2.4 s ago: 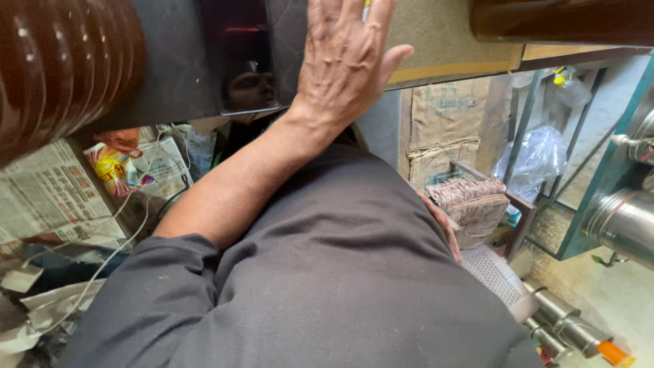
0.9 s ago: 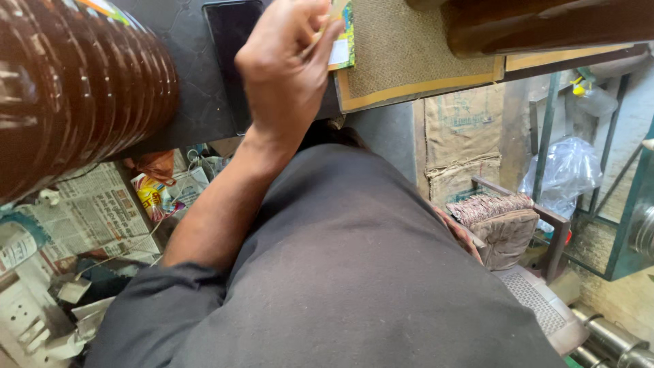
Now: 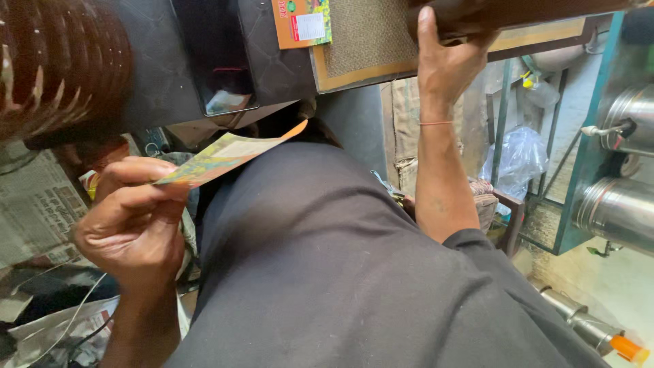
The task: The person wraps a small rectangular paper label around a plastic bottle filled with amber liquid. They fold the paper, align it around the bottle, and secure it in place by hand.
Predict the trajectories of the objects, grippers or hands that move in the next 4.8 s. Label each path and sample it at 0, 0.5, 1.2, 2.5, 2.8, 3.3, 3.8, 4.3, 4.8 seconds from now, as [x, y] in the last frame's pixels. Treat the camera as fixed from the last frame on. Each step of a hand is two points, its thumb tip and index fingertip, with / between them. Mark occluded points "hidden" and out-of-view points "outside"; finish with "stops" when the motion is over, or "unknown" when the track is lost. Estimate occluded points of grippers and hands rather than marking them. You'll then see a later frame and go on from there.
orange printed label: [225, 156] [221, 134] [230, 140] [237, 123] [236, 128] [241, 138] [307, 135] [349, 176] [425, 233]
plastic bottle of amber liquid: [506, 14] [506, 17] outside [503, 2] outside outside [479, 5] [479, 5] hidden
white backing sheet: hidden hidden hidden hidden hidden [241, 138] [307, 135] [349, 176] [425, 233]
left hand: [187, 181]/[179, 189] [187, 178]/[173, 186] [184, 186]/[174, 196] [191, 171]/[181, 165] [190, 178]/[181, 168] [197, 183]/[187, 169] [276, 166]/[260, 127] [311, 181]/[303, 111] [375, 201]/[364, 144]
right hand: [427, 4]/outside [420, 44]/[495, 13] [410, 5]/outside [403, 55]/outside [432, 28]/outside [461, 14]/outside [388, 117]/[400, 116] [408, 161]/[462, 131] [463, 237]/[443, 219]

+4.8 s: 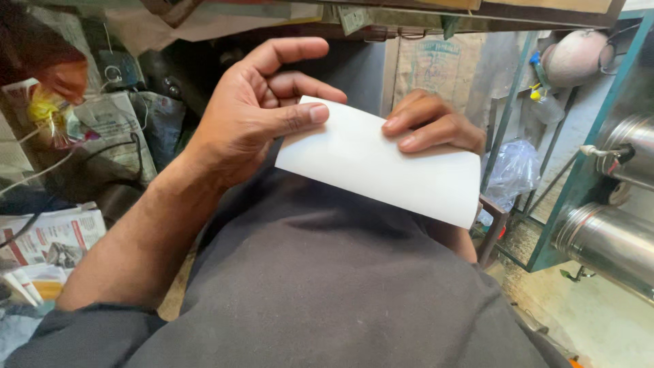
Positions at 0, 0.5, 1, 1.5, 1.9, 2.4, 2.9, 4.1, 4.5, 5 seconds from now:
orange printed label: [378, 164] [405, 168] [338, 111] [296, 53] [310, 120] [265, 66] [209, 30] [249, 107] [218, 118] [241, 67]
white backing sheet: [378, 164] [403, 177] [330, 108] [281, 34] [295, 102] [268, 87] [250, 80] [341, 82] outside outside
left hand: [323, 114]/[324, 48] [325, 164]/[338, 124] [295, 114]/[292, 109] [268, 94]/[278, 75] [278, 109]/[291, 108] [260, 94]/[268, 80] [270, 110]/[260, 91] [118, 81]/[121, 64] [81, 77]/[68, 37] [91, 31]/outside
right hand: [419, 165]/[402, 149] [452, 187]/[436, 153] [364, 108]/[362, 113] [329, 137]/[359, 135] [311, 107]/[331, 84] [270, 130]/[282, 81] [259, 115]/[274, 95] [391, 106]/[405, 106] [364, 49]/[374, 64] [291, 9]/[301, 23]

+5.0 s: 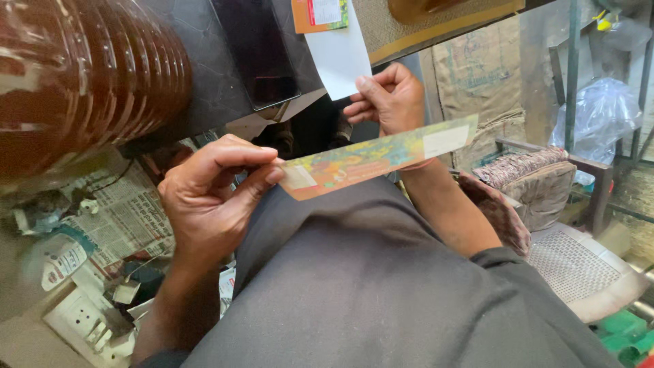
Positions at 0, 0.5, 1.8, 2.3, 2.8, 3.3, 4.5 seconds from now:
orange printed label: [376, 156] [358, 127] [396, 113] [505, 119] [560, 101] [467, 110] [461, 110]
left hand: [280, 168]/[270, 155] [322, 126]/[307, 117] [351, 117]/[346, 118] unknown
right hand: [362, 76]/[371, 82] [397, 144]/[441, 151] [418, 126]/[432, 127] [516, 148]/[521, 150] [553, 136]/[557, 132] [500, 113]/[509, 122] [479, 118]/[487, 121]

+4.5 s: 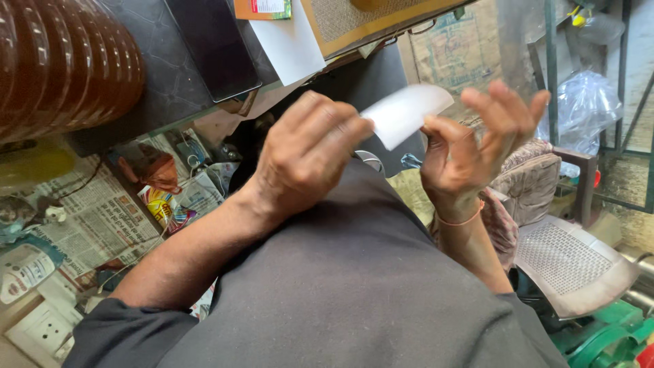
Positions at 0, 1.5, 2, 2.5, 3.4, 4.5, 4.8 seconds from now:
orange printed label: [406, 112] hidden [411, 20] [449, 7] outside outside hidden
plastic bottle of amber liquid: [373, 4] [373, 4] [373, 4] [443, 15] outside outside hidden

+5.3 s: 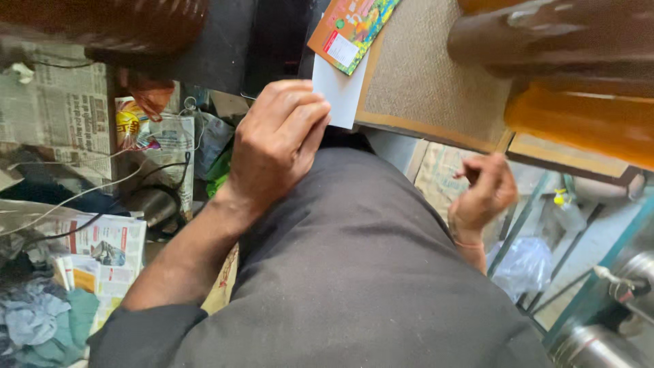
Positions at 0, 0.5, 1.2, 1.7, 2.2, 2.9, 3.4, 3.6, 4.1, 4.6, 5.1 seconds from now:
orange printed label: [353, 31] [371, 4] [369, 16] [366, 59] [280, 58] [349, 147] [387, 183] [380, 209] [382, 238] [358, 252] [385, 217]
white backing sheet: hidden hidden hidden hidden [280, 60] [355, 151] [390, 181] [379, 204] [380, 227] [367, 242] [544, 239]
left hand: [326, 118]/[322, 109] [356, 86]/[360, 56] [360, 49]/[355, 45] [292, 75]/[258, 47] [261, 104]/[262, 93] [324, 126]/[348, 130] [348, 196]/[359, 183] [370, 212]/[373, 202] [385, 251]/[376, 228] [348, 238]/[341, 236] [311, 214]/[311, 203]
right hand: [501, 157]/[475, 165] [444, 169]/[433, 174] [433, 165]/[426, 167] unknown

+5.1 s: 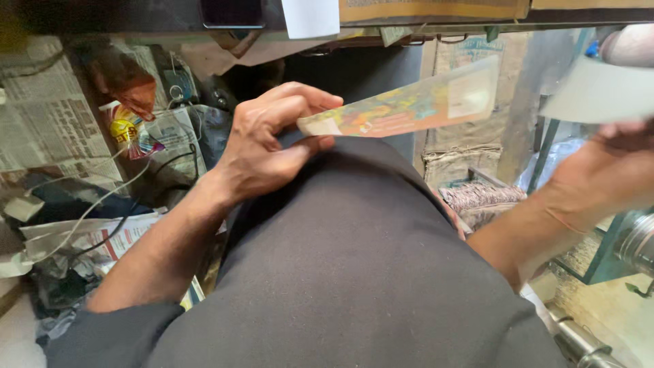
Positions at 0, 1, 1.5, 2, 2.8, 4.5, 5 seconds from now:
orange printed label: [409, 105] [226, 81] [302, 14] [386, 34] [446, 68] [425, 105] [495, 105]
white backing sheet: [603, 94] [352, 5] outside stops
left hand: [325, 137]/[320, 122] [177, 111]/[128, 82] [268, 27]/[268, 10] [360, 63]/[341, 50] [384, 61]/[373, 42] [373, 109]/[363, 110] unknown
right hand: [648, 114]/[627, 122] outside [372, 51]/[401, 43] [401, 76]/[417, 72] [446, 109]/[450, 117] [450, 117]/[460, 124] [514, 127]/[521, 136]

